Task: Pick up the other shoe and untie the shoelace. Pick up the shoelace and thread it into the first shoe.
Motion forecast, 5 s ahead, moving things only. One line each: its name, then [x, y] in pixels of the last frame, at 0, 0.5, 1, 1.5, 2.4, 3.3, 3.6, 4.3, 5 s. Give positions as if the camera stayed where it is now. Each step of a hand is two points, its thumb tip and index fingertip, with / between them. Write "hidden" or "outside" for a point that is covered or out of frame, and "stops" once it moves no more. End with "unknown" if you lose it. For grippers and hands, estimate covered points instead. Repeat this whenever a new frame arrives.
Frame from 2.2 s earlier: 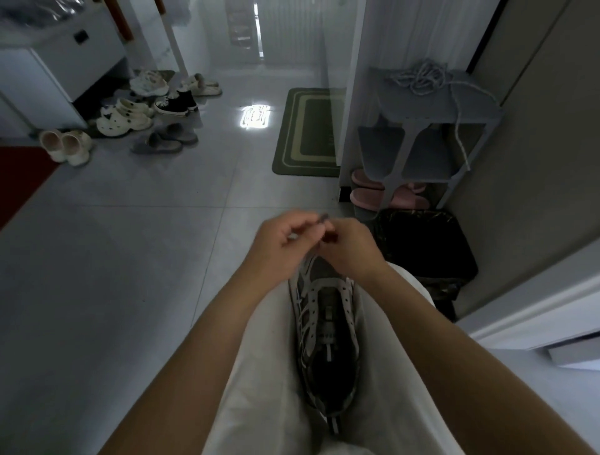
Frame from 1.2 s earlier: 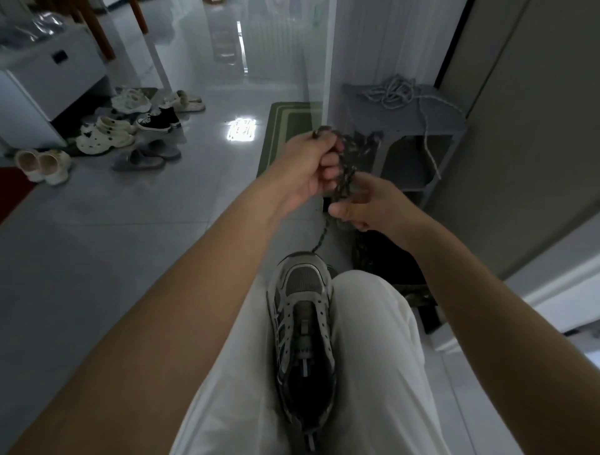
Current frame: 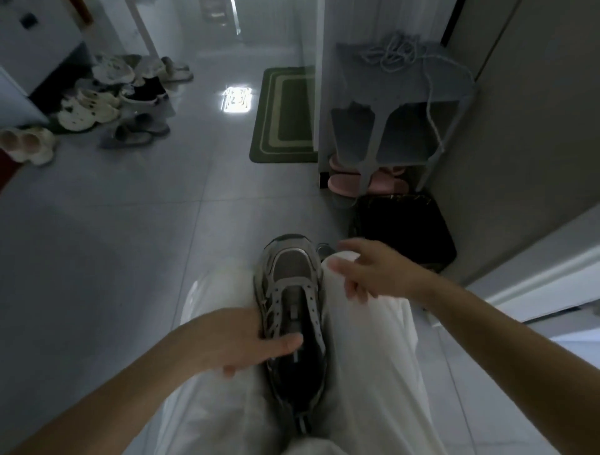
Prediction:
gray sneaker: [292, 324] [306, 260] [319, 169] [321, 170] [387, 76] [371, 44] [355, 99] [316, 240] [320, 276]
light gray shoelace: [398, 53] [398, 53] [398, 53] [399, 48] [431, 8] outside outside outside [372, 108]
left hand: [309, 338]/[275, 351] [288, 258]/[277, 270] [302, 175]/[295, 184] [307, 173]/[303, 182] [370, 74]/[363, 90] [348, 31]/[344, 47] unknown
right hand: [324, 262]/[334, 248] [322, 249]/[319, 229] [405, 93]/[411, 102] [434, 43]/[438, 47] outside outside unknown

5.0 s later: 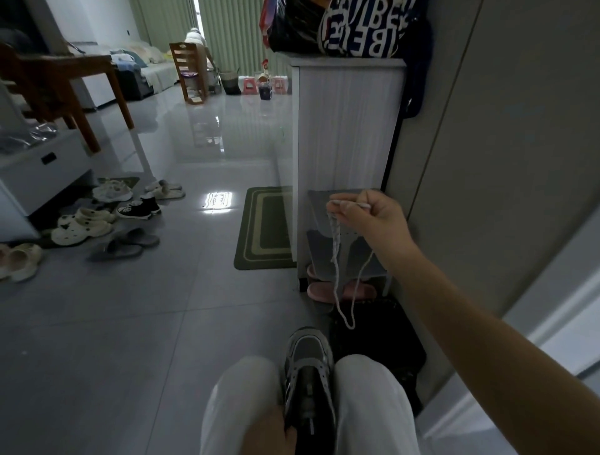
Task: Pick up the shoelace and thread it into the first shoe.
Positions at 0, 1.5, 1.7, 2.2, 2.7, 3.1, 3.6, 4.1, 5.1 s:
gray sneaker: [309, 394] [303, 411] [296, 413] [296, 413] [296, 413] [296, 413] [296, 413] [310, 415] outside
light gray shoelace: [337, 272] [313, 276] [309, 282] [305, 300] [288, 287] [293, 303] [286, 343] [292, 347] [295, 387]
left hand: [297, 410]/[284, 381] [286, 413]/[281, 419] [284, 419]/[273, 432] [313, 281]/[308, 283] [206, 278]/[210, 285] [221, 302]/[221, 309] [293, 369]/[287, 379] [313, 371]/[311, 373] outside/[288, 438]
right hand: [343, 206]/[361, 215] [323, 232]/[340, 239] [319, 238]/[336, 248] [297, 256]/[305, 275] [363, 296]/[366, 306] [360, 294]/[356, 297] [319, 361]/[320, 365] [320, 359]/[322, 363] [312, 414]/[314, 421]

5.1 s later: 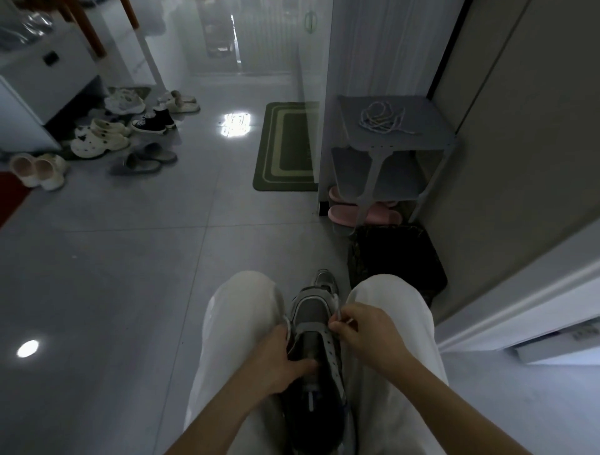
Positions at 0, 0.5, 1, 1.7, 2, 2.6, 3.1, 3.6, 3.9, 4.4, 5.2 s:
gray sneaker: [317, 366] [320, 379] [319, 358] [316, 359] [320, 360] [311, 359] [311, 359] [324, 364] stops
light gray shoelace: [314, 296] [319, 308] [294, 308] [287, 306] [293, 309] [346, 299] [322, 222] [293, 297] [288, 303] stops
left hand: [322, 364]/[305, 338] [322, 375]/[310, 354] [309, 342]/[304, 334] [309, 331]/[299, 329] [306, 333]/[303, 333] [278, 291]/[281, 315] [261, 210]/[277, 198] [321, 338]/[325, 332] [321, 338]/[327, 324] [321, 343]/[330, 326] [321, 340]/[318, 332]
right hand: [330, 321]/[331, 327] [335, 328]/[342, 341] [342, 314]/[342, 324] [336, 322]/[340, 336] [344, 326]/[345, 335] [342, 319]/[344, 330] [347, 288]/[344, 293] [334, 319]/[338, 327] [333, 346]/[329, 329] [328, 342]/[327, 314] [315, 319]/[320, 322]

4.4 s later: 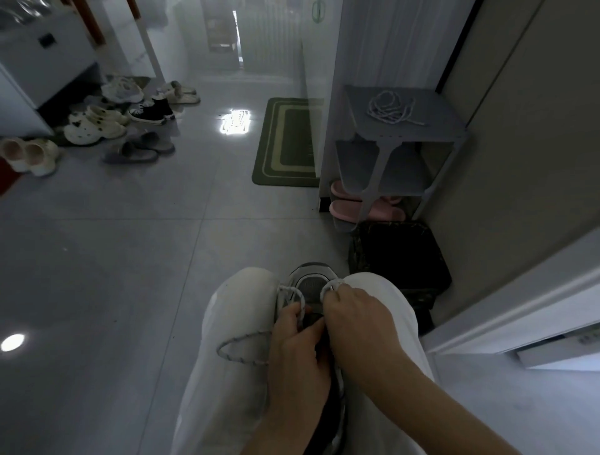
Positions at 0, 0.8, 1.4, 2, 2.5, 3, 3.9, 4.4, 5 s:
gray sneaker: [328, 361] [329, 361] [333, 362] [326, 359] [333, 362] [317, 367] [311, 363] [303, 363] [303, 363]
light gray shoelace: [292, 293] [291, 290] [294, 280] [289, 281] [294, 274] [289, 311] [304, 420] [335, 314] [314, 317]
left hand: [325, 336]/[335, 318] [324, 333]/[322, 325] [330, 353]/[323, 334] [320, 364]/[313, 358] [327, 338]/[321, 333] [312, 366]/[314, 378] [327, 318]/[330, 270] [278, 281]/[274, 297] [295, 289]/[303, 299]
right hand: [332, 336]/[331, 306] [319, 311]/[325, 313] [318, 290]/[324, 297] [326, 277]/[330, 292] [334, 252]/[330, 261] [320, 302]/[317, 293] outside [345, 284]/[363, 318] [313, 355]/[320, 348]

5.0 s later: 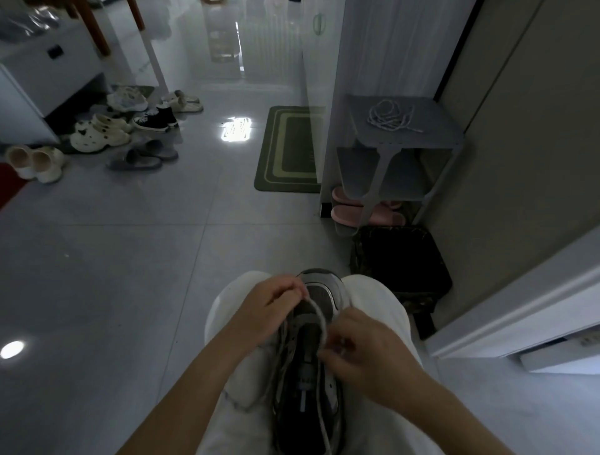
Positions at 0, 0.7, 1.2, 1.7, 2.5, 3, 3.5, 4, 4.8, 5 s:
gray sneaker: [307, 361] [311, 370] [313, 369] [311, 372] [311, 381] [314, 373] stops
light gray shoelace: [319, 317] [348, 323] [348, 314] [323, 370] [321, 394] [302, 328] [312, 261] [301, 206] [329, 253] [275, 274]
left hand: [300, 290]/[308, 300] [337, 291]/[335, 273] [336, 289]/[335, 275] [332, 286]/[331, 273] [336, 289]/[335, 275] [300, 269]/[294, 258] [274, 241]/[270, 269] [222, 195]/[231, 217] [210, 289]/[201, 314] [239, 286]/[243, 289]
right hand: [318, 354]/[325, 347] [332, 378]/[341, 382] [334, 350]/[343, 372] [322, 409]/[348, 417] [326, 363]/[322, 371] [347, 360]/[335, 346] [335, 272]/[341, 291] [369, 201]/[366, 221] [396, 202]/[394, 232] [303, 275]/[305, 250]

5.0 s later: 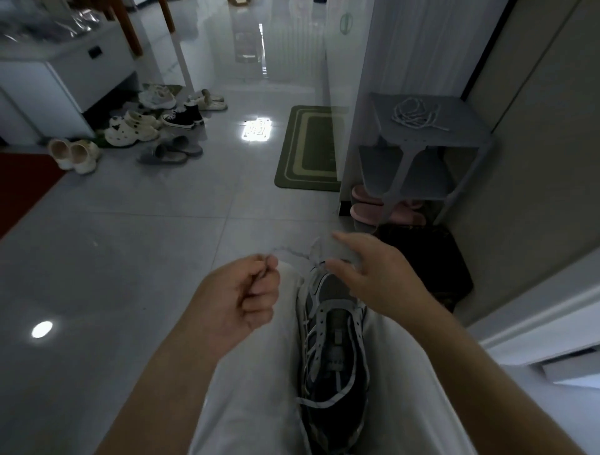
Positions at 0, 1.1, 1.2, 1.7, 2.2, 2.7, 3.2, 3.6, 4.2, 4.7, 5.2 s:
gray sneaker: [333, 355] [329, 350] [329, 351] [331, 352] [329, 354] [328, 352] [329, 351] [339, 359] [320, 356] stops
light gray shoelace: [302, 255] [321, 273] [321, 273] [321, 271] [321, 271] [324, 270] [322, 270] [316, 271] stops
left hand: [268, 265]/[272, 267] [309, 299]/[313, 295] [313, 299]/[317, 297] [313, 297]/[314, 301] [315, 299]/[318, 296] [330, 297]/[324, 299] [325, 290]/[318, 290] [339, 328]/[327, 299] [314, 314]/[318, 304] [316, 314]/[314, 313] [319, 317]/[320, 313]
right hand: [327, 260]/[328, 238] [328, 328]/[326, 317] [330, 328]/[326, 319] [330, 325]/[328, 317] [328, 320]/[324, 313] [327, 315]/[323, 304] [325, 316]/[324, 310] [329, 315]/[326, 310] [316, 322]/[318, 313] [316, 324]/[314, 318] [318, 319]/[321, 324]

